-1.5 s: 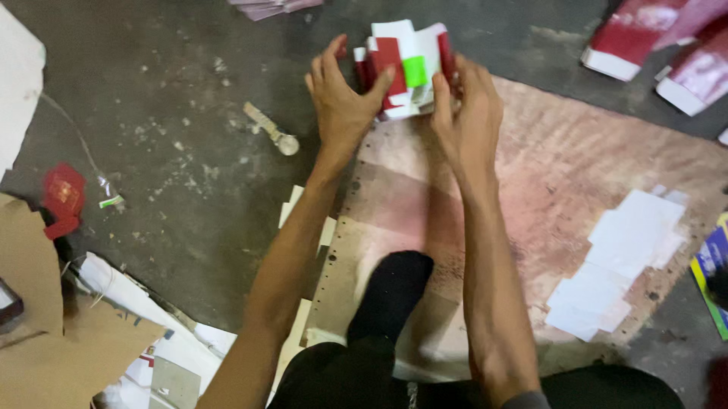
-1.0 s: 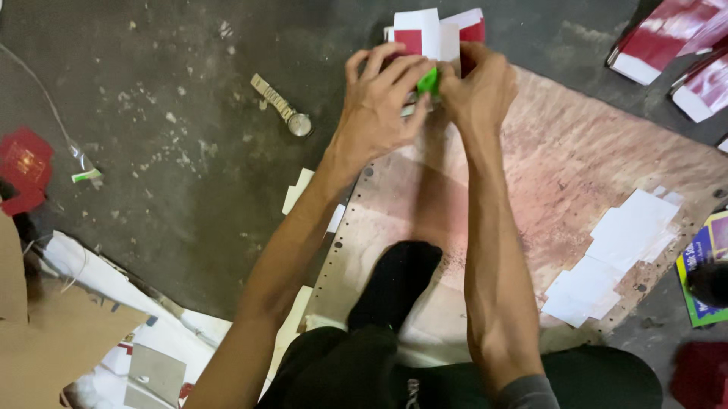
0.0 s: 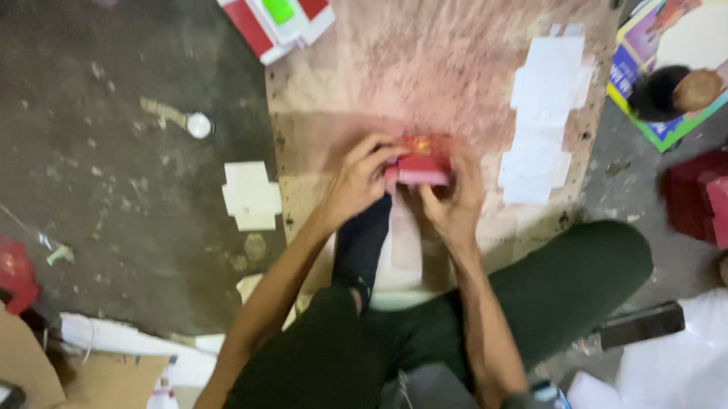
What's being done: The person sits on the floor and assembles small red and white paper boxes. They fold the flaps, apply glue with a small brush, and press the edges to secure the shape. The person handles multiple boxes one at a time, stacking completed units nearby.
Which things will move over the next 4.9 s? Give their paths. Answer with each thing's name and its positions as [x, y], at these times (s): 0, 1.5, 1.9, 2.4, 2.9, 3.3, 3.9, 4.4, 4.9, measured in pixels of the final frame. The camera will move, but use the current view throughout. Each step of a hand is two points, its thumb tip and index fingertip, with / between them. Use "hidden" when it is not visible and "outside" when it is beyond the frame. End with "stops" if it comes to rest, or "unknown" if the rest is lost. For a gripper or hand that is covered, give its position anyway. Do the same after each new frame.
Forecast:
stack of red and white box blanks: [421, 162] [411, 166] [419, 163] [412, 162] [433, 165] [468, 167] [491, 143] [491, 144] [486, 145]
left hand: [384, 175]/[403, 146] [405, 177]/[407, 161] [414, 184]/[416, 177] [417, 173]/[406, 158] [420, 179]/[410, 171] [447, 181]/[442, 162] [481, 156]/[487, 133] [473, 157]/[479, 116] [450, 189]/[472, 170]
right hand: [423, 176]/[449, 143] [422, 182]/[418, 181] [440, 174]/[436, 166] [446, 167]/[453, 158] [445, 174]/[454, 172] [481, 177]/[493, 174] [487, 165]/[511, 158] [484, 161]/[522, 146] [489, 160]/[518, 135]

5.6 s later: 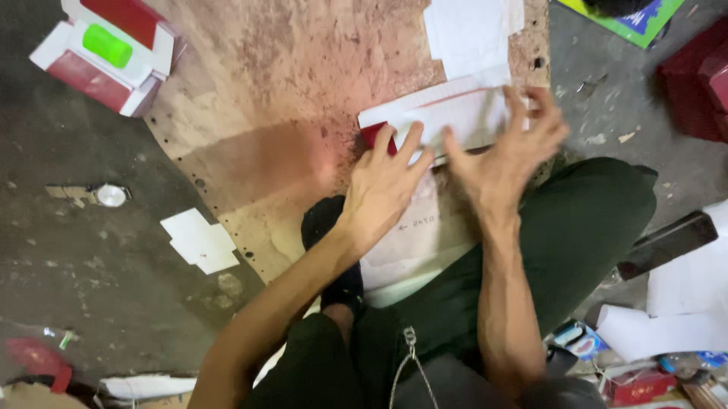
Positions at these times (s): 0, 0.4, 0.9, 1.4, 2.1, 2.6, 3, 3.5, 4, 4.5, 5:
stack of red and white box blanks: [438, 119] [436, 98] [436, 127] [433, 124] [453, 112] [436, 104] [434, 120] [426, 124] [444, 122] [436, 109] [441, 109]
black pressing tool with wooden knob: [614, 5] outside outside outside [562, 141] [467, 112] [508, 112] [571, 110] [646, 63] [446, 124] [460, 101]
left hand: [411, 167]/[433, 131] [422, 161]/[440, 120] [410, 181]/[431, 143] [424, 178]/[424, 144] [440, 153]/[417, 79] [422, 160]/[398, 87] [419, 139]/[449, 84] [402, 152]/[442, 122] [431, 161]/[413, 89] [408, 149]/[406, 86] [409, 148]/[407, 80]
right hand: [448, 124]/[507, 82] [459, 132]/[504, 91] [608, 24]/outside [631, 10]/outside [511, 128]/[562, 84] [447, 140]/[477, 102] [474, 103]/[511, 57] [553, 88]/[571, 64] [598, 75]/[636, 40] [438, 147]/[468, 113] [442, 122]/[470, 89]

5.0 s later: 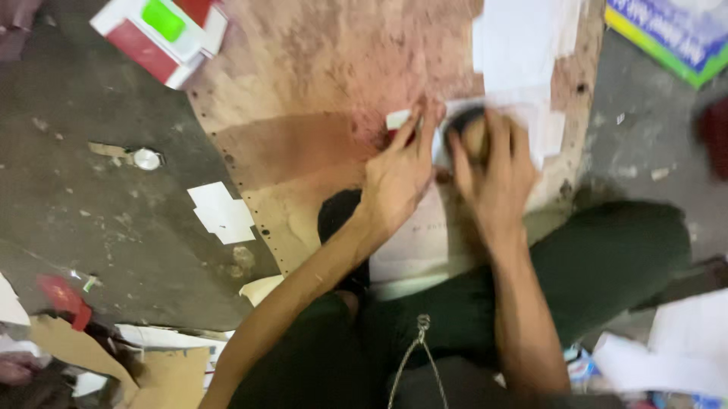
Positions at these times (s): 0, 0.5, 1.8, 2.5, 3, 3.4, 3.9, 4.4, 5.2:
stack of red and white box blanks: [453, 131] [447, 126] [451, 114] [452, 128] [448, 113] [451, 107] [454, 136] [461, 144] [489, 130]
black pressing tool with wooden knob: [470, 134] [502, 149] [471, 151] [534, 126] [517, 126] [518, 137] [642, 50] stops
left hand: [418, 164]/[421, 101] [425, 157]/[440, 107] [423, 151]/[418, 83] [412, 157]/[465, 132] [421, 157]/[467, 125] [410, 157]/[458, 121] [422, 154]/[422, 134] [420, 146]/[435, 120] [444, 125]/[470, 82]
right hand: [452, 145]/[483, 118] [490, 125]/[526, 97] [455, 139]/[483, 102] [509, 126]/[538, 96] [507, 124]/[557, 99] [506, 135]/[551, 119] [473, 166]/[464, 116] [465, 180]/[504, 124] [463, 190]/[500, 141]

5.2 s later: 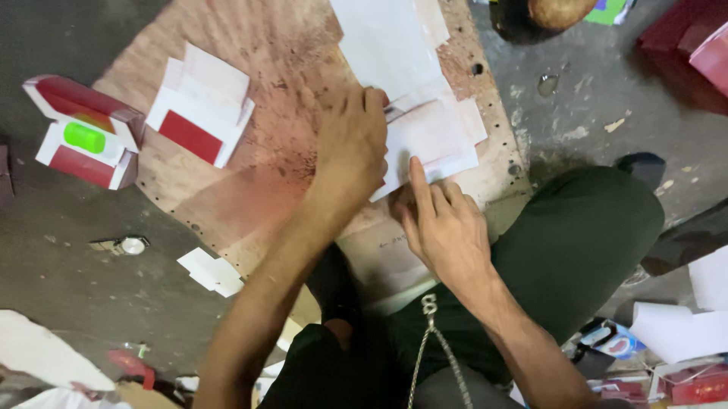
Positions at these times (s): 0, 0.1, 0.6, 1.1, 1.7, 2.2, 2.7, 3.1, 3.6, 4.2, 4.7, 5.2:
stack of red and white box blanks: [415, 142] [418, 140] [402, 166] [310, 248] [317, 227] [332, 237] [323, 230] [313, 206] [321, 220] [306, 220] [302, 223] [288, 209]
folded red and white box blanks: hidden hidden hidden hidden hidden hidden hidden [340, 237] [338, 242] [334, 248] [346, 255] [323, 239]
left hand: [370, 148]/[380, 102] [372, 145]/[380, 112] [375, 188]/[378, 157] [296, 270]/[301, 246] [305, 258]/[295, 233] [314, 262]/[308, 237] [308, 252]/[297, 228] [327, 250]/[327, 244] [307, 240]/[305, 221] [301, 226]/[296, 212] [292, 244]/[284, 222] [289, 235]/[293, 234]
right hand: [405, 208]/[422, 153] [410, 211]/[447, 153] [425, 235]/[455, 191] [350, 248]/[361, 242] [319, 247]/[328, 221] [368, 241]/[366, 228] [352, 235]/[351, 219] [358, 241]/[362, 237] [342, 244]/[339, 230] [352, 242]/[352, 226] [355, 251]/[368, 224] [320, 252]/[323, 230]

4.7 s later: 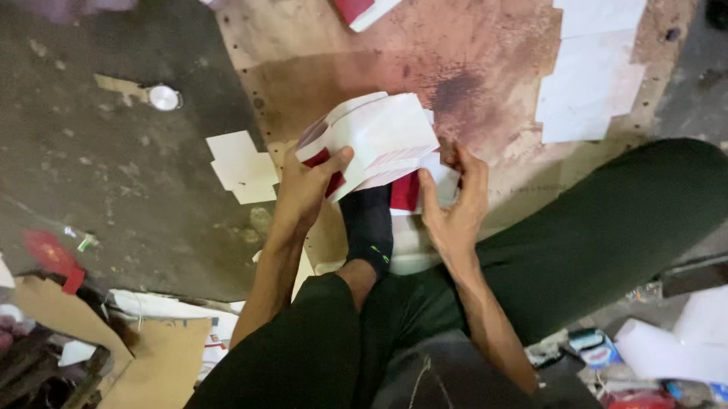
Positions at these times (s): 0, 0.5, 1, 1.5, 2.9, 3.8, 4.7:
stack of red and white box blanks: [370, 142] [360, 120] [355, 123] [348, 111] [385, 140] [394, 156] [385, 148]
folded red and white box blanks: [419, 189] [411, 161] [409, 139] [413, 140] [415, 173] [417, 188] [416, 178]
left hand: [354, 161]/[344, 136] [352, 150]/[353, 151] [338, 144]/[336, 117] [334, 145]/[334, 140] [367, 150]/[361, 124] [362, 146]/[350, 126] [373, 142]/[362, 122]
right hand: [432, 187]/[458, 162] [400, 174]/[417, 151] [416, 168]/[431, 143] [401, 189]/[412, 164] [427, 163]/[430, 147] [428, 157]/[424, 141] [427, 156]/[429, 136]

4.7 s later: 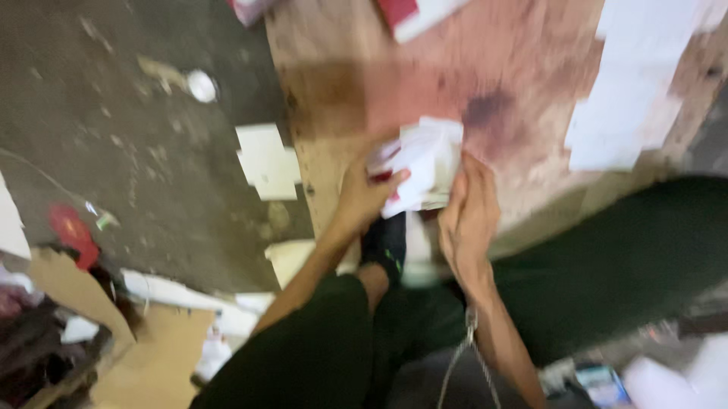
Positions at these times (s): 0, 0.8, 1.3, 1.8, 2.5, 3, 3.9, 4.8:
stack of red and white box blanks: [409, 165] [396, 151] [390, 143] [390, 136] [384, 133] [394, 138] [388, 139] [380, 173]
folded red and white box blanks: [439, 195] [432, 187] [430, 182] [434, 168] [433, 161] [433, 163] [433, 167] [439, 171]
left hand: [398, 157]/[387, 138] [391, 185]/[380, 156] [398, 187]/[385, 169] [382, 176]/[374, 158] [399, 187]/[387, 168] [385, 166]/[375, 148] [392, 173]/[380, 159] [363, 155]/[351, 144]
right hand: [451, 175]/[454, 156] [441, 193]/[445, 178] [442, 204]/[443, 190] [437, 206]/[440, 188] [436, 201]/[441, 183] [431, 197]/[435, 184] [431, 189]/[439, 167] [433, 205]/[442, 181]

